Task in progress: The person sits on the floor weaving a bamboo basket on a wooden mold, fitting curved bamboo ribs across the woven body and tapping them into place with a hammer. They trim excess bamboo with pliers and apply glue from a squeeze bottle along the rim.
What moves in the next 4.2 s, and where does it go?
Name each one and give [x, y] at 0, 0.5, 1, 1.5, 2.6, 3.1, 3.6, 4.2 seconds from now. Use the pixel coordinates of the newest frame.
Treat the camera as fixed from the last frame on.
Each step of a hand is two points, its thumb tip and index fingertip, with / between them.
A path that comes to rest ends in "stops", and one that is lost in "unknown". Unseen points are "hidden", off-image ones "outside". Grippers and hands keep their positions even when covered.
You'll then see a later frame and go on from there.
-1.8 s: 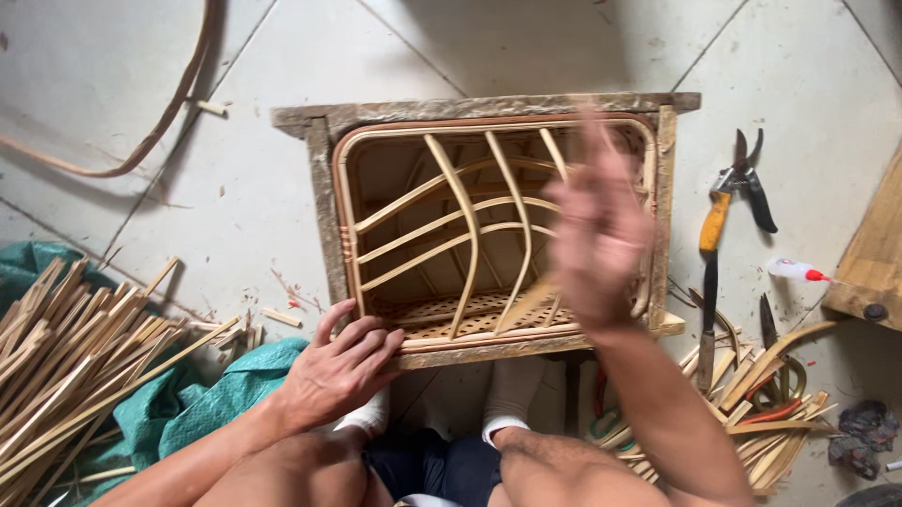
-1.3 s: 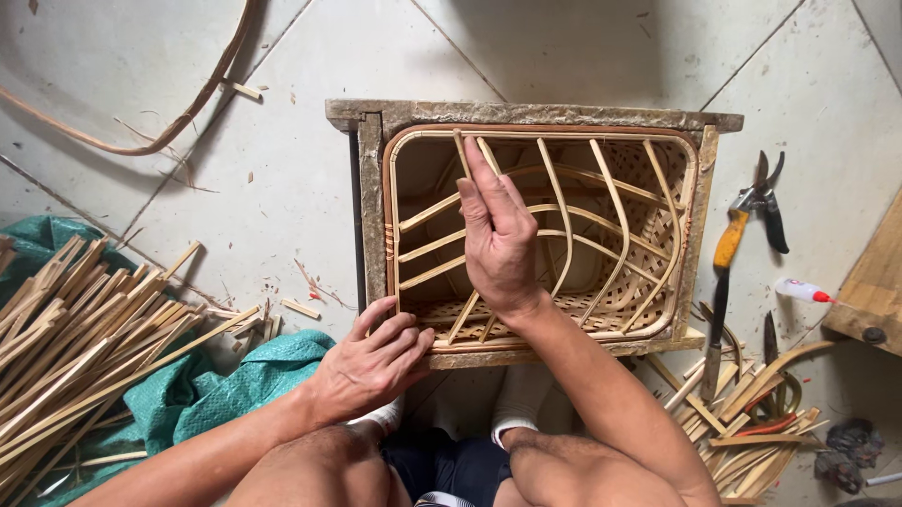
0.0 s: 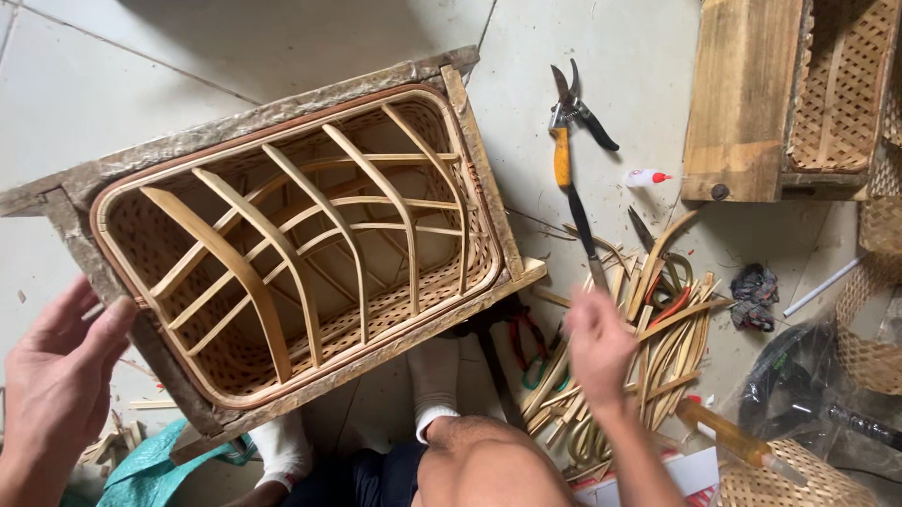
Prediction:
wooden mold with woven basket: [299, 246] [343, 230] [351, 215] [345, 218] [342, 243] [320, 250] [317, 246] [300, 243]
hammer: [489, 352] [495, 326] [570, 281] [146, 184] [342, 128] [402, 107] [478, 104] [580, 298]
left hand: [129, 308]/[95, 262] [164, 256]/[149, 234] [168, 230]/[158, 203] [166, 226]/[134, 200] [145, 244]/[136, 208] [265, 418]/[268, 372] [264, 415]/[296, 370] [262, 416]/[287, 375]
right hand: [579, 301]/[575, 288] [506, 342]/[515, 327] [563, 272]/[563, 246] [188, 194]/[146, 149] [364, 132]/[352, 81] [412, 119]/[400, 76] [480, 105]/[474, 69] [572, 311]/[562, 296]

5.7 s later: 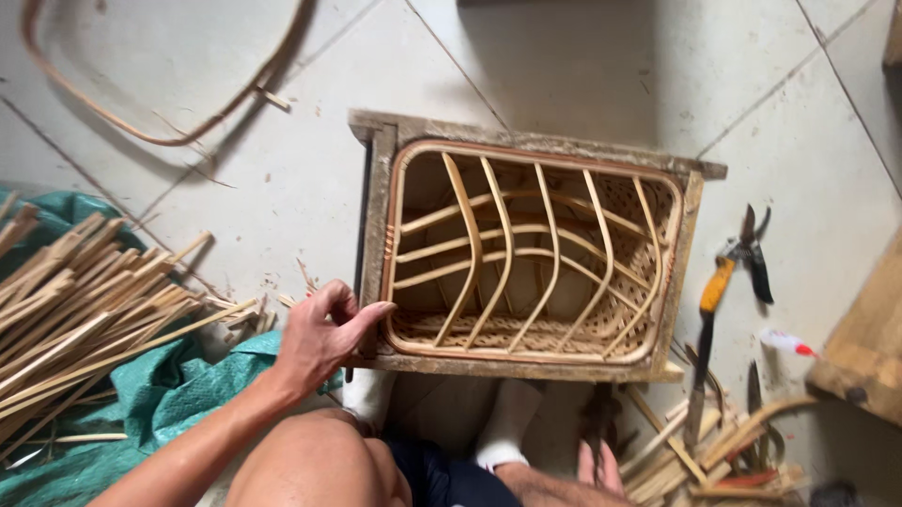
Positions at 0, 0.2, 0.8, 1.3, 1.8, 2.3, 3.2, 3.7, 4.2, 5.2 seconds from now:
wooden mold with woven basket: [528, 251] [528, 251] [528, 251] [528, 251] [537, 229] [530, 223] [523, 220] [495, 203] [498, 215] [477, 203]
hammer: [598, 430] [582, 427] [572, 414] stops
red-handled pliers: [608, 429] [608, 429] [609, 432] [650, 443] [573, 347] [530, 319] [527, 324] [460, 296] [426, 284] [450, 306]
left hand: [386, 308]/[349, 319] [400, 360]/[400, 319] [352, 367]/[410, 349] [386, 317]/[391, 313] [421, 321]/[427, 317] [430, 320]/[432, 320] [438, 314]/[434, 321] [403, 315]/[382, 260] [418, 314]/[391, 250] [428, 309]/[400, 243]
right hand: [590, 426]/[603, 417] [575, 423]/[589, 415] [576, 435]/[587, 430] [632, 437]/[637, 436] [609, 395]/[586, 347] [590, 359]/[559, 320] [587, 355]/[579, 332] [550, 317]/[518, 289] [499, 296]/[508, 286] [523, 323]/[529, 307]

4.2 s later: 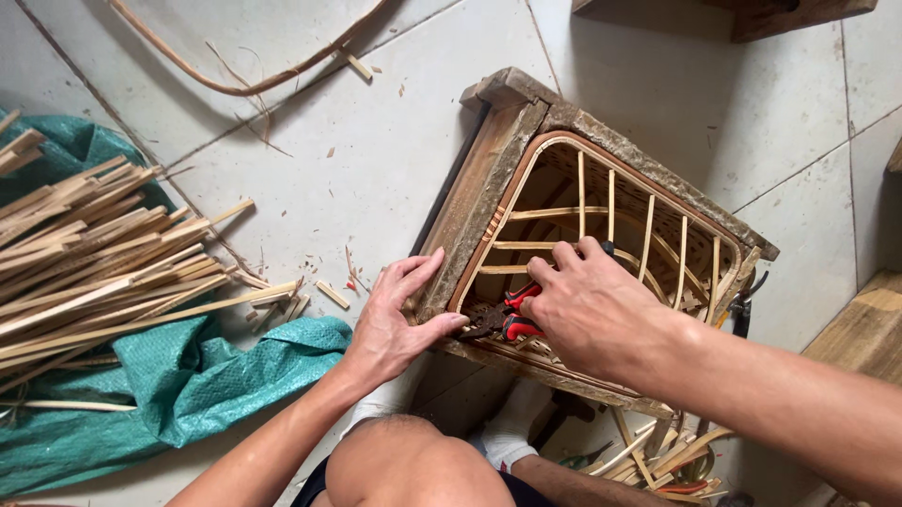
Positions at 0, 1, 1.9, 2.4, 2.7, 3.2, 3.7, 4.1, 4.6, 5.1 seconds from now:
wooden mold with woven basket: [592, 261] [567, 240] [610, 277] [626, 276] [623, 274] [645, 294] [650, 308] [649, 225] [593, 208] [574, 249]
red-handled pliers: [510, 317] [540, 343] [619, 399] [596, 373] [594, 372] [663, 410] [595, 428] [779, 309] [737, 240] [658, 357]
left hand: [458, 324]/[440, 253] [475, 325]/[456, 250] [446, 375]/[502, 351] [441, 362]/[497, 346] [441, 362]/[498, 348] [454, 362]/[500, 340] [436, 356]/[472, 326] [414, 225]/[434, 162] [479, 225]/[459, 204] [488, 223]/[453, 153]
right hand: [556, 329]/[560, 318] [582, 364]/[584, 345] [657, 437]/[650, 395] [643, 395]/[630, 371] [637, 392]/[653, 381] [659, 445]/[668, 442] [594, 451]/[600, 449] [741, 317]/[759, 297] [705, 250]/[708, 237] [633, 370]/[639, 355]

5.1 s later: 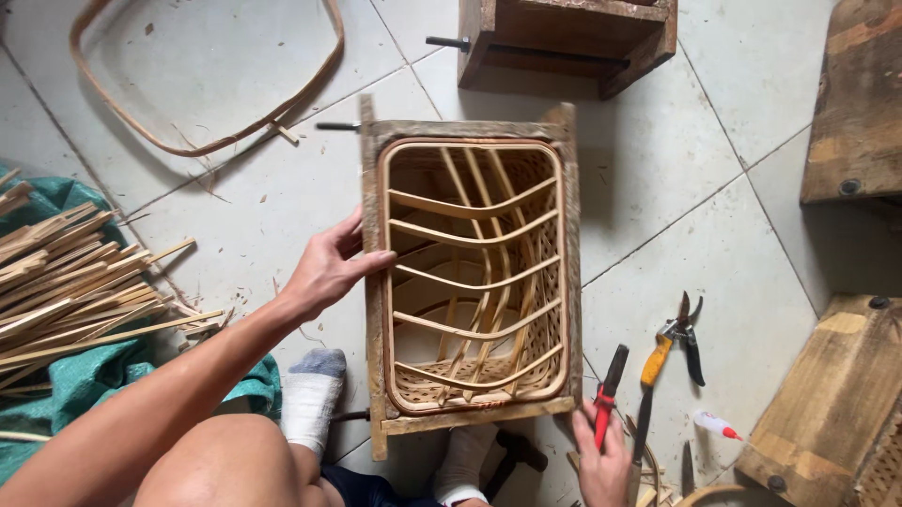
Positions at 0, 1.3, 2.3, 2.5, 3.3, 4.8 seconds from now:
wooden mold with woven basket: [472, 275] [502, 282] [497, 276] [498, 278] [511, 274] [479, 271]
red-handled pliers: [606, 401] [539, 204] [524, 201] [529, 205] [478, 311] [594, 424]
left hand: [390, 253]/[363, 199] [469, 195]/[453, 165] [475, 206]/[452, 174] [469, 212]/[453, 175] [428, 302]/[411, 266] [364, 421]/[412, 408]
right hand: [580, 417]/[589, 402] [563, 228]/[574, 240] [552, 228]/[573, 239] [560, 234]/[574, 244] [506, 345]/[525, 346] [523, 494]/[535, 479]

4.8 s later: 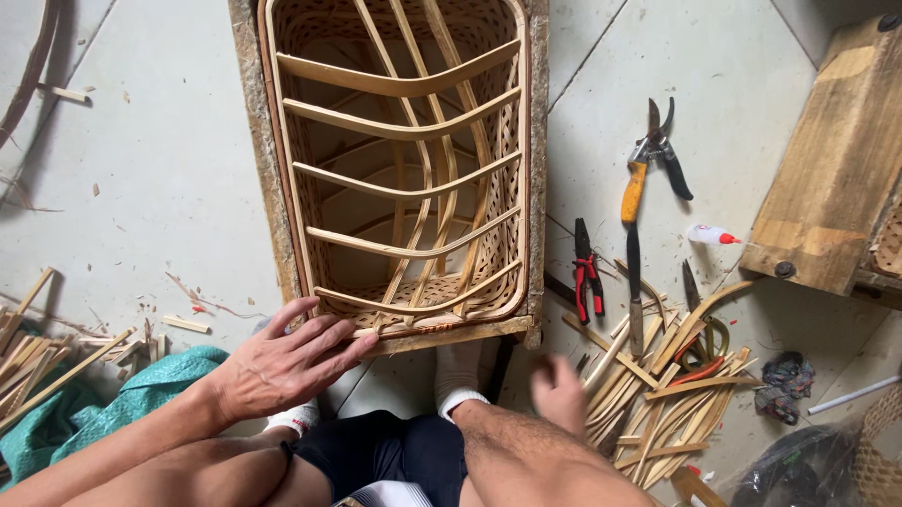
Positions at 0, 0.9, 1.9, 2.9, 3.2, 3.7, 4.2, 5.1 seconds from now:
wooden mold with woven basket: [395, 155] [404, 167] [409, 174] [417, 160] [413, 158] [415, 152] [425, 139] [407, 154]
hammer: [500, 369] [651, 198] [594, 33] outside outside outside [440, 292] [600, 371]
left hand: [337, 361]/[375, 332] [348, 364]/[354, 328] [348, 370]/[355, 329] [324, 187]/[287, 125] [327, 175]/[287, 107] [314, 168]/[291, 100] [319, 335]/[311, 314] [337, 348]/[356, 316]
right hand: [535, 357]/[545, 339] [628, 211]/[616, 208] [582, 75]/[572, 63] outside outside outside [535, 293]/[528, 283] [581, 376]/[587, 358]

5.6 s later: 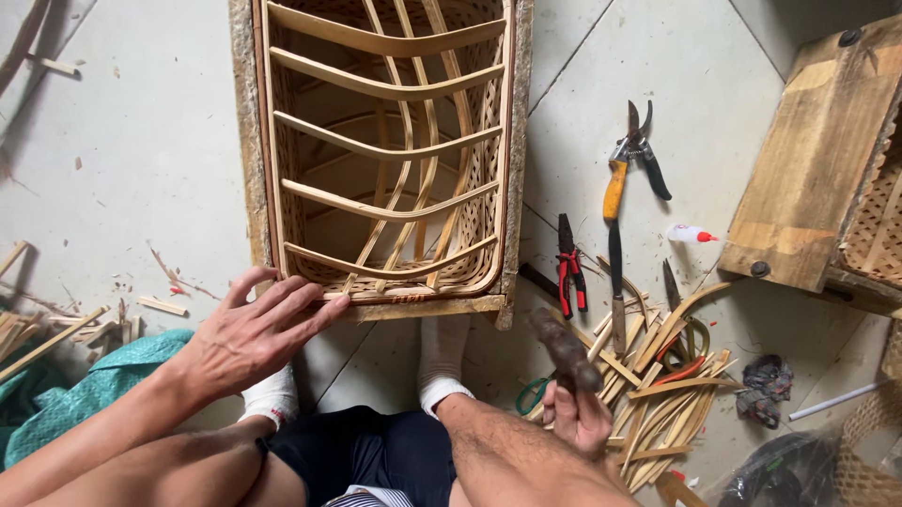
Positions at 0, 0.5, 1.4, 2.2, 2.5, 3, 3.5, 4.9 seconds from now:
wooden mold with woven basket: [383, 141] [378, 140] [405, 130] [409, 148] [411, 148] [415, 155] [423, 156] [450, 149]
hammer: [568, 366] [560, 329] [507, 355] stops
red-handled pliers: [569, 265] [569, 265] [562, 252] [477, 252] [458, 237] [455, 245] [470, 259] [407, 258]
left hand: [299, 329]/[342, 294] [302, 334]/[322, 299] [307, 294]/[324, 275] [361, 330]/[392, 295] [400, 312]/[392, 320] [403, 309]/[403, 315] [390, 334]/[392, 327] [426, 329]/[424, 330]
right hand: [556, 384]/[550, 372] [548, 349]/[559, 331] [551, 275]/[583, 253] [562, 302]/[535, 263] [544, 283]/[521, 252] [551, 292]/[555, 275] [579, 308]/[554, 272] [547, 293]/[521, 255]

